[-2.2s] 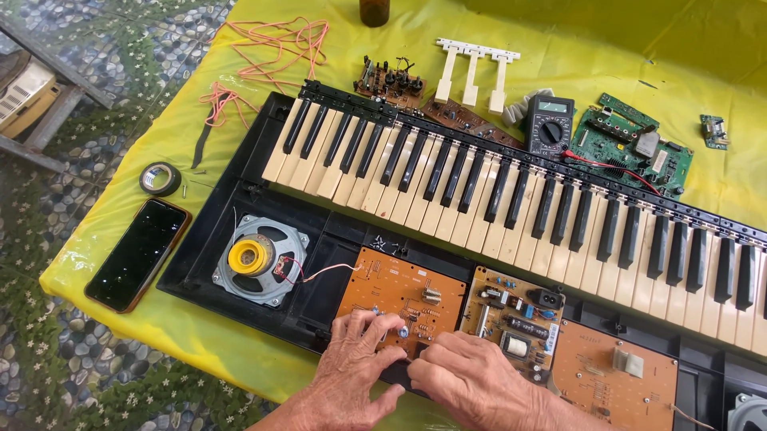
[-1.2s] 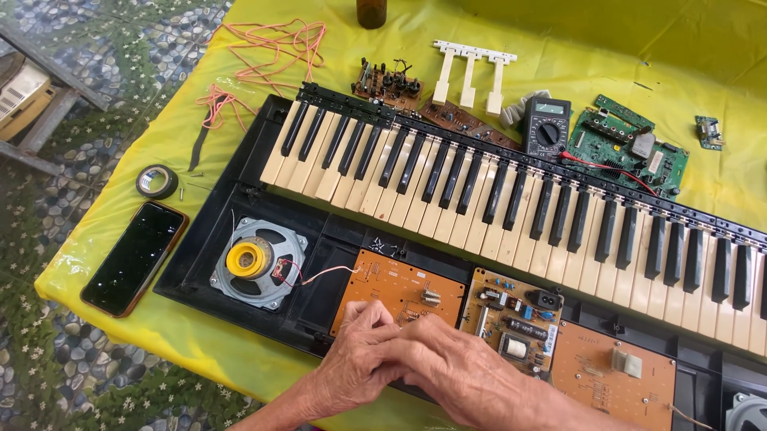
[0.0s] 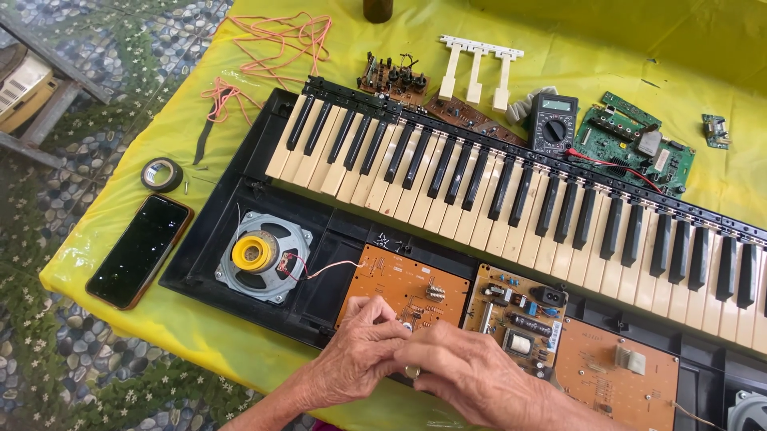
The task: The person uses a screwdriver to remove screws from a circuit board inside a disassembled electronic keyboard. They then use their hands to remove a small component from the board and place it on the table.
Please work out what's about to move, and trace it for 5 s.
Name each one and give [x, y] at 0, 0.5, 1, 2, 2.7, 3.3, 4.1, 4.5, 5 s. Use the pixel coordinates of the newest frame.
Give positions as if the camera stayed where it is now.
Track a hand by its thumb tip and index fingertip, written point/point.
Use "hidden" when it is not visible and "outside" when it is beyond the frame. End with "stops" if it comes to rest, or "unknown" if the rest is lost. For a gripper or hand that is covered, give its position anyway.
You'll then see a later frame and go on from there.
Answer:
slim screwdriver with brass end cap: [411, 370] [419, 373] [420, 378] [422, 388] [447, 383] [451, 307] [454, 248] [452, 249] [446, 247]
left hand: [412, 364]/[420, 348] [414, 359]/[412, 361] [406, 347]/[417, 362] [418, 356]/[417, 368] [391, 304]/[399, 287] [373, 285]/[375, 270] [367, 291]/[370, 280] stops
right hand: [410, 375]/[399, 356] [418, 367]/[403, 370] [415, 382]/[396, 373] [407, 393]/[408, 385] [436, 395]/[434, 374] [416, 248]/[416, 244] [411, 235]/[407, 248] [396, 240]/[394, 246] [393, 240]/[399, 250]

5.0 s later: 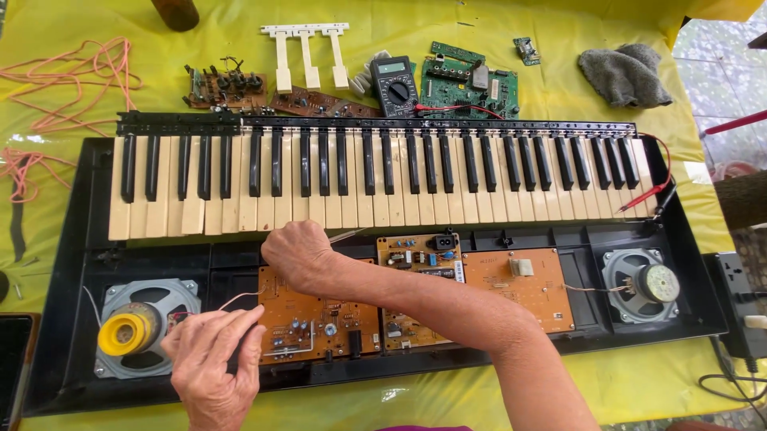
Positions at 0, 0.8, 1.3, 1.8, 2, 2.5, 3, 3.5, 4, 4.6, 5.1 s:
slim screwdriver with brass end cap: [340, 237] [284, 244] [313, 245] [312, 257] [312, 258] [325, 253] [328, 246] [294, 263] [299, 294] [350, 297] [353, 297]
left hand: [260, 321]/[261, 309] [267, 279]/[262, 273] [264, 264]/[267, 262] [274, 255]/[270, 255] [275, 256]/[272, 254] [283, 258]/[274, 253] [263, 243]/[263, 250] [248, 261]/[253, 266] [267, 295]/[271, 289] [284, 366]/[284, 365] [295, 373]/[294, 367]
right hand: [287, 252]/[296, 259] [244, 256]/[267, 252] [274, 256]/[292, 252] [277, 268]/[289, 264] [277, 269]/[288, 263] [287, 262]/[299, 255] [293, 242]/[304, 249] [260, 268]/[252, 256] [277, 291]/[270, 288] [266, 363]/[277, 357] [272, 375]/[289, 367]

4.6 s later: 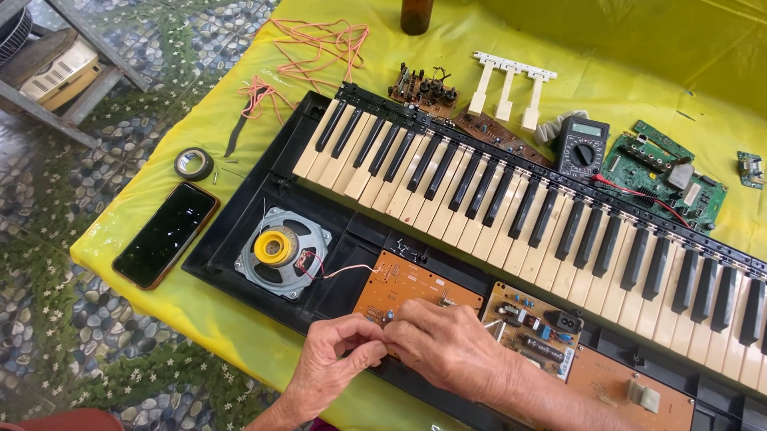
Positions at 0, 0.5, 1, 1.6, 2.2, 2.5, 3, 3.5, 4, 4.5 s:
slim screwdriver with brass end cap: [487, 326] [487, 327] [495, 333] [489, 375] [486, 353] [439, 359] [439, 362] [473, 372] [440, 345] [439, 345]
small metal screw: hidden hidden [390, 368] hidden hidden hidden [396, 349] [393, 345] [379, 336] [391, 347]
left hand: [387, 348]/[385, 347] [387, 359]/[387, 354] [390, 368]/[383, 368] [394, 343]/[381, 353] [393, 341]/[380, 351] [412, 363]/[399, 362] [394, 353]/[393, 351] [388, 346]/[385, 348] [373, 335]/[373, 338] [385, 347]/[386, 344]
right hand: [388, 338]/[396, 338] [386, 351]/[399, 353] [390, 363]/[406, 353] [451, 376]/[443, 365] [453, 349]/[439, 350] [401, 355]/[405, 349] [397, 353]/[407, 349] [444, 404]/[441, 379] [407, 359]/[420, 353] [407, 358]/[419, 350]

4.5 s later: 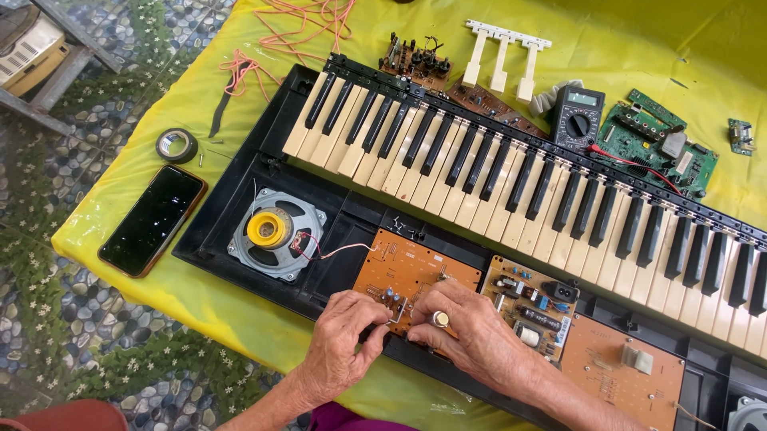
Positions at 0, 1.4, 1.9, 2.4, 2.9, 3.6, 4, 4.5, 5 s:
slim screwdriver with brass end cap: [440, 318] [467, 332] [431, 343] [427, 339] [469, 257] [354, 268] [358, 279] [349, 292] [346, 314]
small metal screw: [392, 322] [400, 331] [393, 330] [391, 323] hidden hidden hidden [404, 278] hidden
left hand: [386, 323]/[387, 319] [395, 327]/[394, 325] [392, 334]/[390, 334] [388, 327]/[393, 326] [450, 280]/[449, 230] [375, 265]/[383, 254] [401, 272]/[406, 270] [399, 275]/[400, 276] [382, 291]/[388, 282]
right hand: [408, 332]/[421, 324] [466, 335]/[461, 329] [398, 336]/[402, 324] [389, 325]/[397, 320] [427, 267]/[428, 267] [421, 309]/[406, 320] [405, 278]/[410, 270] [402, 276]/[409, 274] [407, 299]/[408, 304]

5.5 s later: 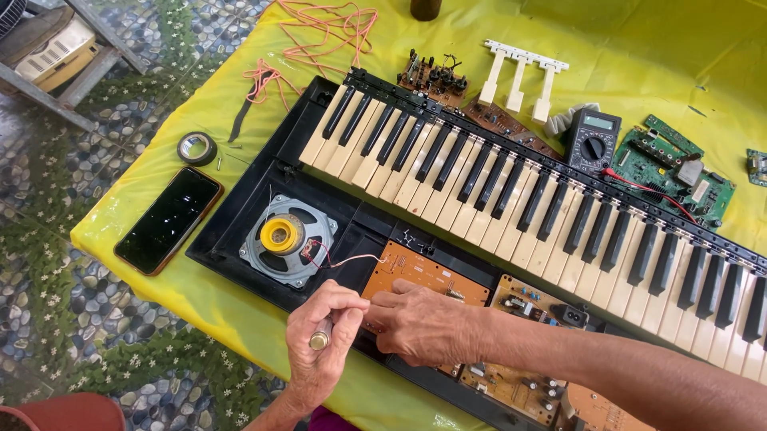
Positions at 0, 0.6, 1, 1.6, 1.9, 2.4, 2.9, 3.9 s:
slim screwdriver with brass end cap: [324, 332] [319, 325] [321, 322] [328, 323] [325, 324] [324, 330] [387, 361] [446, 373]
left hand: [359, 307]/[367, 307] [350, 303]/[360, 304] [353, 302]/[360, 303] [362, 302]/[369, 304] [358, 304]/[365, 305] [360, 308]/[367, 309] [400, 334]/[420, 335] [415, 376]/[406, 344]
right hand: [393, 345]/[399, 346] [399, 349]/[396, 345] [398, 346]/[396, 347] [393, 343]/[396, 343] [387, 340]/[389, 339] [387, 340]/[399, 345] [399, 365]/[388, 336] [432, 384]/[423, 364]

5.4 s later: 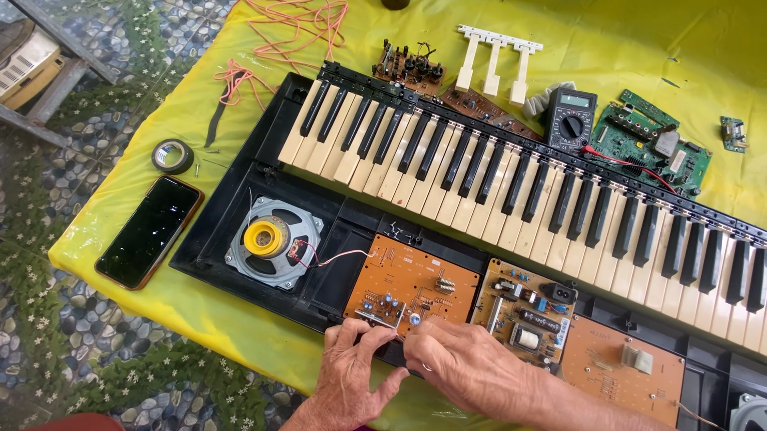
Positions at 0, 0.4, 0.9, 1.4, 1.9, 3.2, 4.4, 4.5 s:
left hand: [406, 367]/[393, 332] [406, 368]/[393, 331] [402, 371]/[391, 332] [398, 365]/[394, 356] [398, 370]/[392, 356] [404, 367]/[394, 340] [410, 380]/[399, 338] [411, 379]/[398, 334]
right hand: [409, 355]/[416, 360] [408, 347]/[402, 351] [391, 362]/[388, 360] [384, 375]/[376, 378] [386, 354]/[385, 366] [390, 347]/[382, 349] [395, 366]/[395, 371] [402, 367]/[398, 369]

